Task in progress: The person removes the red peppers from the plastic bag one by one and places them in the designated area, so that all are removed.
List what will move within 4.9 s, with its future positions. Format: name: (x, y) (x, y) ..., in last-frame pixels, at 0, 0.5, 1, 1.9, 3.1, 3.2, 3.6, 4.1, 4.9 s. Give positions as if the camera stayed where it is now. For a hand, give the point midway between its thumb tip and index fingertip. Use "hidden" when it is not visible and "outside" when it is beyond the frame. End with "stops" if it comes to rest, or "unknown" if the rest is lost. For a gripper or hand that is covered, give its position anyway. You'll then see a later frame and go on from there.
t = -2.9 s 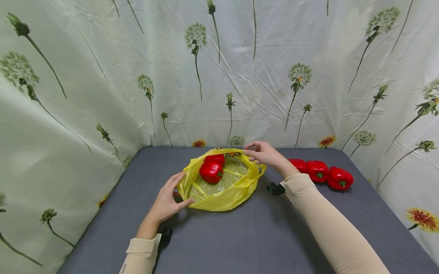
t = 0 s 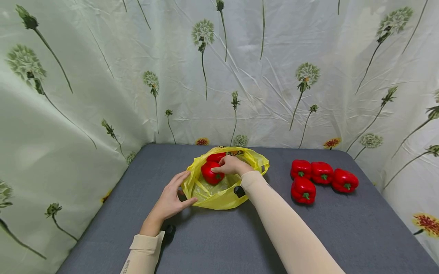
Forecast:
red bell pepper: (213, 174) (215, 173) (219, 168) (226, 162) (246, 162) (249, 162) (263, 163) (276, 168) (294, 172)
right hand: (214, 173) (215, 172) (219, 165) (228, 158) (251, 157) (254, 157) (268, 160) (283, 166) (303, 171)

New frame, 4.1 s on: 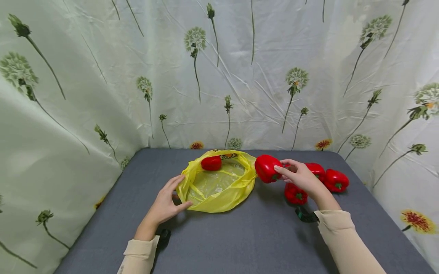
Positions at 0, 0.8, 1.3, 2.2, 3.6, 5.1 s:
red bell pepper: (268, 169) (286, 173) (293, 175) (307, 180) (322, 189) (320, 196)
right hand: (275, 167) (295, 172) (302, 175) (317, 180) (332, 190) (329, 196)

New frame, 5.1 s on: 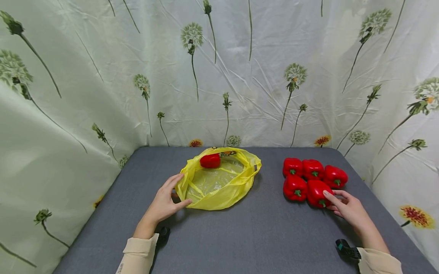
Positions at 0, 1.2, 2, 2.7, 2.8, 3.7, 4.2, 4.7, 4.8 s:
right hand: (328, 193) (326, 190) (336, 180) (291, 148) (283, 147) (238, 142) (224, 150) (214, 156) (213, 155)

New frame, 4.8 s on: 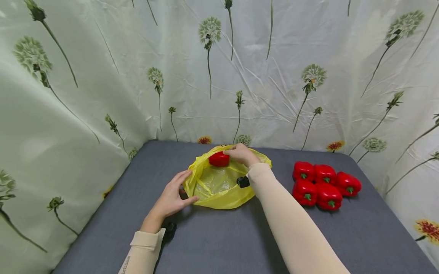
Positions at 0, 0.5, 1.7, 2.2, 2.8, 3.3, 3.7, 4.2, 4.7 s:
right hand: (224, 154) (219, 153) (223, 159) (221, 160) (221, 163) (221, 162) (222, 161) (224, 159) (226, 161)

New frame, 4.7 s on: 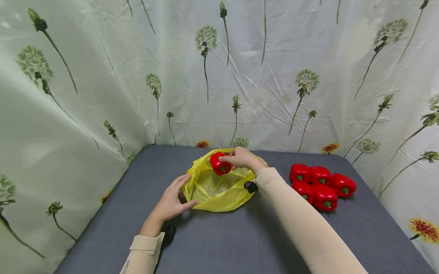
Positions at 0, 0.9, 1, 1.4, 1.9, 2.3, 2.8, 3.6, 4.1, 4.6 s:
red bell pepper: (221, 164) (229, 160) (232, 160) (241, 162) (250, 165) (257, 168) (266, 170) (279, 174) (288, 177) (297, 177)
right hand: (223, 163) (233, 160) (235, 160) (245, 162) (254, 165) (261, 168) (270, 170) (286, 174) (295, 177) (305, 178)

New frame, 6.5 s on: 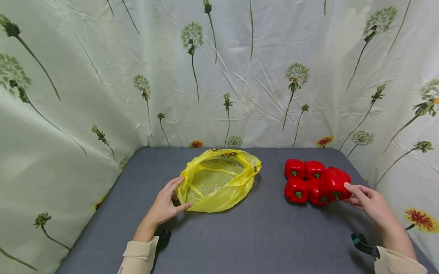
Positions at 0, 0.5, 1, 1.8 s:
red bell pepper: (335, 184) (344, 188) (351, 190) (350, 205)
right hand: (344, 188) (356, 193) (366, 195) (364, 207)

